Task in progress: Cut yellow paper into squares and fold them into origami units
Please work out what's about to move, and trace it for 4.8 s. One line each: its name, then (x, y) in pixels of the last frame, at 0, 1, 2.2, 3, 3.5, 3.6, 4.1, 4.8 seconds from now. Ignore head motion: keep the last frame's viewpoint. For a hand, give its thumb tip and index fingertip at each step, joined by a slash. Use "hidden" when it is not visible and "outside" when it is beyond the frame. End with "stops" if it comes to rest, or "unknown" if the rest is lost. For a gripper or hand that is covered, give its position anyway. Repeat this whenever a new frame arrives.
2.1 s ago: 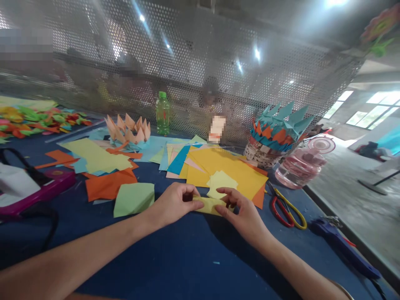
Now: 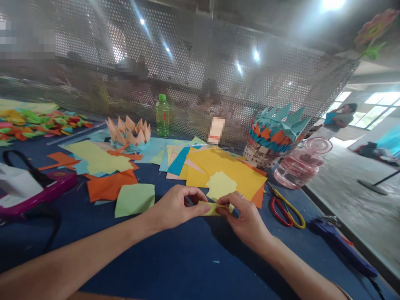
small pale yellow origami paper: (212, 209) (210, 210) (203, 212) (203, 209) stops
left hand: (210, 207)/(205, 209) (201, 209)/(210, 205) (194, 211)/(204, 203) (190, 213)/(202, 219) (189, 222)/(194, 231) (188, 224)/(191, 234) unknown
right hand: (220, 208)/(218, 208) (222, 208)/(215, 206) (215, 224)/(209, 224) (207, 215)/(215, 221) (210, 217)/(207, 213) (210, 217)/(203, 214) (210, 218)/(206, 223) (212, 220)/(206, 225)

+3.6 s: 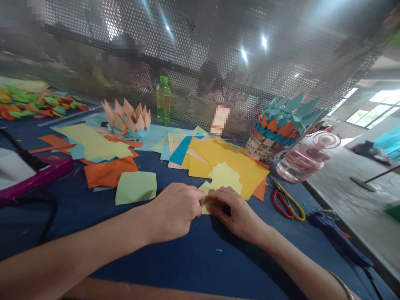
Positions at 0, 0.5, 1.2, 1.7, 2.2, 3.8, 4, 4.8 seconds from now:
right hand: (214, 207)/(207, 204) (213, 208)/(209, 213) (215, 210)/(209, 215) (227, 217)/(211, 218) (236, 206)/(217, 199) (216, 214)/(219, 216) (216, 213)/(220, 216) (217, 211)/(220, 216)

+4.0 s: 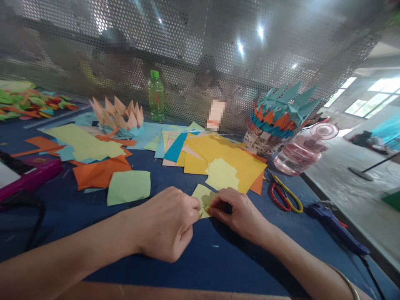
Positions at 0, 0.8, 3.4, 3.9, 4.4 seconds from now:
left hand: (188, 225)/(186, 231) (191, 225)/(201, 224) (186, 227)/(187, 232) (190, 223)/(206, 222) (191, 226)/(201, 227)
right hand: (211, 210)/(215, 212) (213, 207)/(216, 212) (219, 211)/(212, 218) (219, 211)/(212, 217) (225, 212)/(210, 219)

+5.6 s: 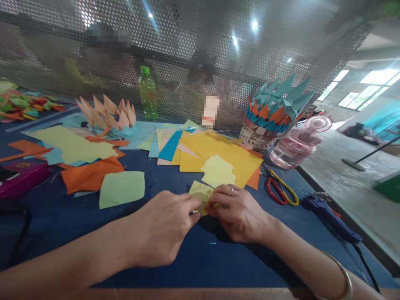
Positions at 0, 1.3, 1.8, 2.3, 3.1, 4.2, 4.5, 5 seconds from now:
left hand: (188, 226)/(195, 225) (187, 209)/(198, 216) (182, 212)/(192, 219) (183, 212)/(196, 219) unknown
right hand: (219, 215)/(213, 218) (213, 214)/(209, 218) (205, 212)/(207, 213) (205, 208)/(207, 208) (212, 207)/(206, 214) (216, 210)/(202, 217) (219, 213)/(204, 218) (218, 217)/(207, 219)

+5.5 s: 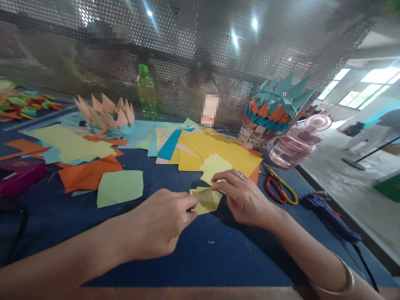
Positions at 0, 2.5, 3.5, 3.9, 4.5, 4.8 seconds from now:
small pale yellow origami paper: (206, 200) (199, 206) stops
left hand: (182, 220)/(194, 223) (184, 230)/(195, 228) (181, 231)/(186, 235) (183, 227)/(199, 225) (184, 232)/(194, 230) (185, 231)/(197, 226)
right hand: (231, 197)/(212, 194) (210, 210)/(203, 213) (211, 213)/(204, 220) (211, 213)/(204, 219) (223, 213)/(202, 224) (219, 219)/(204, 222)

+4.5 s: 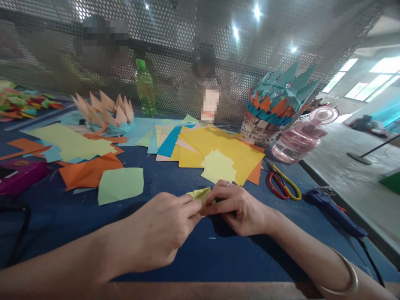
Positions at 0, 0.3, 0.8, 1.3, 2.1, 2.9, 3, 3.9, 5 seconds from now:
small pale yellow origami paper: (201, 199) (202, 200) (201, 201) (204, 201) (203, 198) (201, 196) (202, 198) (201, 189) (197, 192)
left hand: (185, 228)/(195, 227) (185, 227)/(198, 222) (183, 231)/(194, 226) (180, 228)/(191, 230) (198, 191)/(202, 183) (193, 196)/(201, 195) (194, 198)/(200, 199) (195, 190)/(191, 189) (204, 190)/(202, 181)
right hand: (224, 209)/(203, 220) (219, 215)/(205, 219) (223, 212)/(210, 218) (228, 186)/(214, 191) (214, 189)/(217, 194) (215, 194)/(210, 200) (214, 197)/(209, 202) (209, 192)/(208, 188) (214, 195)/(206, 199)

